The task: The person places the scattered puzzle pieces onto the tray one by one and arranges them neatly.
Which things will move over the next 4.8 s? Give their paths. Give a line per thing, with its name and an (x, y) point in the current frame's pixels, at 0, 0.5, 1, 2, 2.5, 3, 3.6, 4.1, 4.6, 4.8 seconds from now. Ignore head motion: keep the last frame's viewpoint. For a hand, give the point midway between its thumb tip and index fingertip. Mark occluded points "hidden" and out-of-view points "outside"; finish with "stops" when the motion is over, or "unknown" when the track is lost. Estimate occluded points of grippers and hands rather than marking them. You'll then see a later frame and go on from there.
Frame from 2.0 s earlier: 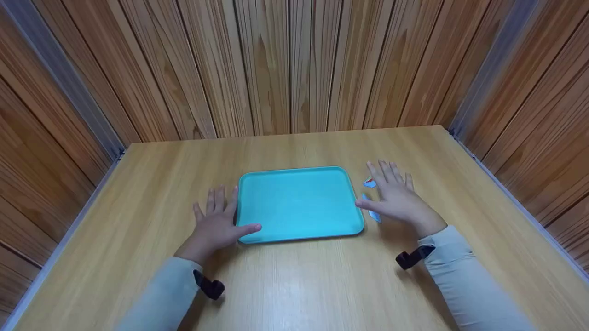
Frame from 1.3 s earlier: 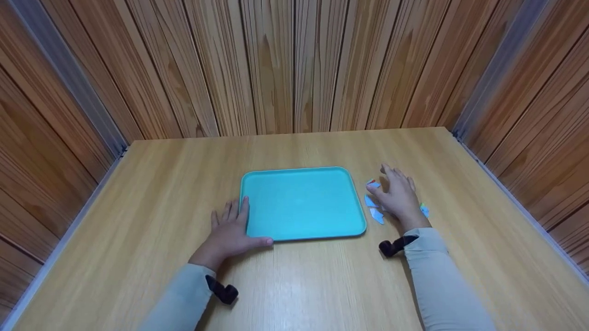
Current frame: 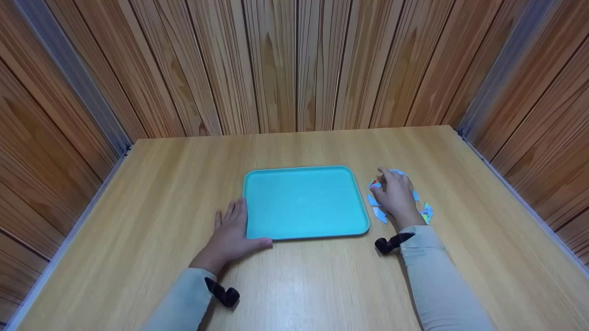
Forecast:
blue puzzle piece with red mark: (375, 185) (374, 186) (371, 184) (343, 184) (326, 184) (308, 190) (290, 190) (269, 188) (263, 188) (261, 187)
right hand: (379, 179) (377, 183) (375, 182) (346, 181) (328, 182) (310, 187) (292, 187) (274, 186) (266, 187) (264, 188)

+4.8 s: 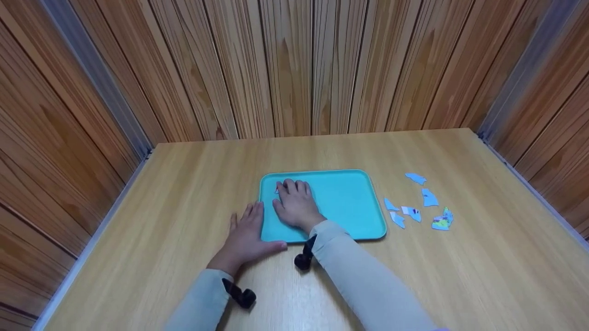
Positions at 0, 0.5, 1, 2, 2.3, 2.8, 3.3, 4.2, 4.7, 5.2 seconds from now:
long plain blue puzzle piece: (416, 178) (416, 178) (416, 178) (416, 178) (416, 178) (416, 178) (413, 176) (410, 178) (405, 181) (402, 184)
right hand: (280, 191) (274, 192) (280, 189) (403, 178) (403, 190) (417, 184) (422, 179) (414, 179) (414, 184) (412, 187)

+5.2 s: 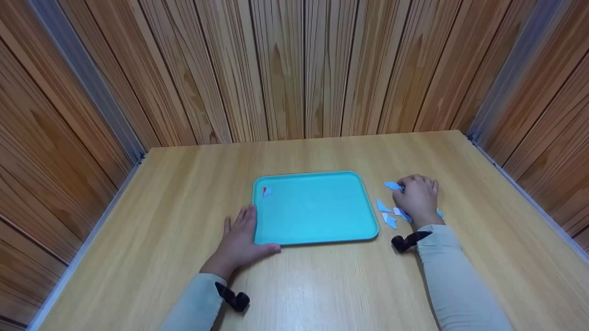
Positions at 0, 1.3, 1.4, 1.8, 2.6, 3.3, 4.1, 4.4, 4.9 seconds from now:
long plain blue puzzle piece: (393, 186) (374, 182) (370, 181) (350, 180) (319, 189) (298, 192) (285, 192) stops
right hand: (403, 188) (379, 181) (375, 180) (357, 180) (325, 188) (303, 192) (291, 190) (290, 190) (306, 186)

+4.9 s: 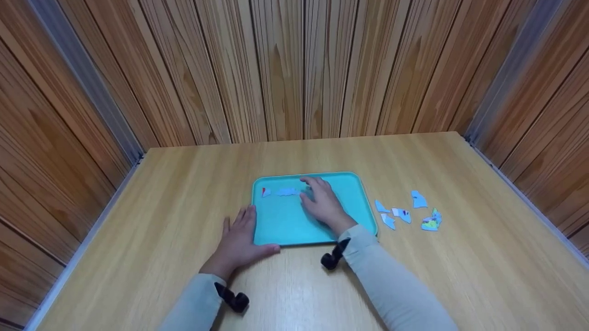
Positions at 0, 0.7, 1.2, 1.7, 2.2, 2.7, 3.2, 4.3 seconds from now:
blue and white puzzle piece with dark mark: (402, 214) (402, 214) (402, 214) (402, 214) (401, 212) (388, 202) (363, 196) (320, 194)
right hand: (305, 187) (377, 190) (409, 209) (409, 217) (409, 215) (395, 206) (370, 198) (326, 197)

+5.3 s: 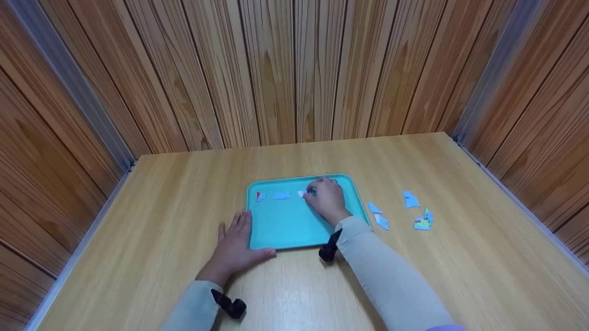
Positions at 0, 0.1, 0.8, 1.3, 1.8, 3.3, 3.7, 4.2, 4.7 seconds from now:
small triangular blue puzzle piece: (375, 209) (375, 209) (375, 209) (375, 209) hidden (374, 206) (370, 196) (345, 188) (328, 190)
right hand: (309, 193) (308, 193) (304, 194) (309, 189) (348, 188) (380, 209) (374, 199) (351, 190) (335, 192)

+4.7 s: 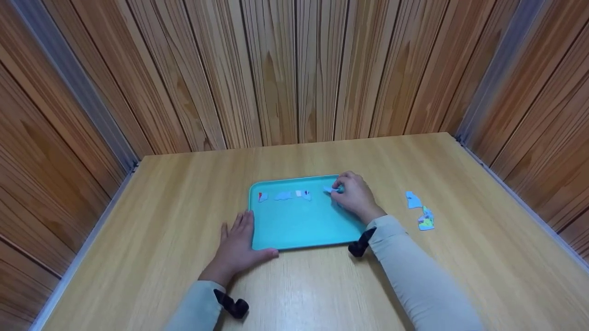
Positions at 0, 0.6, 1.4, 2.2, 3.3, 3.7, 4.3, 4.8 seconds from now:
blue puzzle piece with white corner: (384, 222) (384, 222) (384, 222) (384, 222) (383, 218) (383, 215) (373, 203) (358, 199)
right hand: (337, 192) (329, 194) (328, 191) (376, 198) (389, 221) (388, 217) (379, 205) (363, 201)

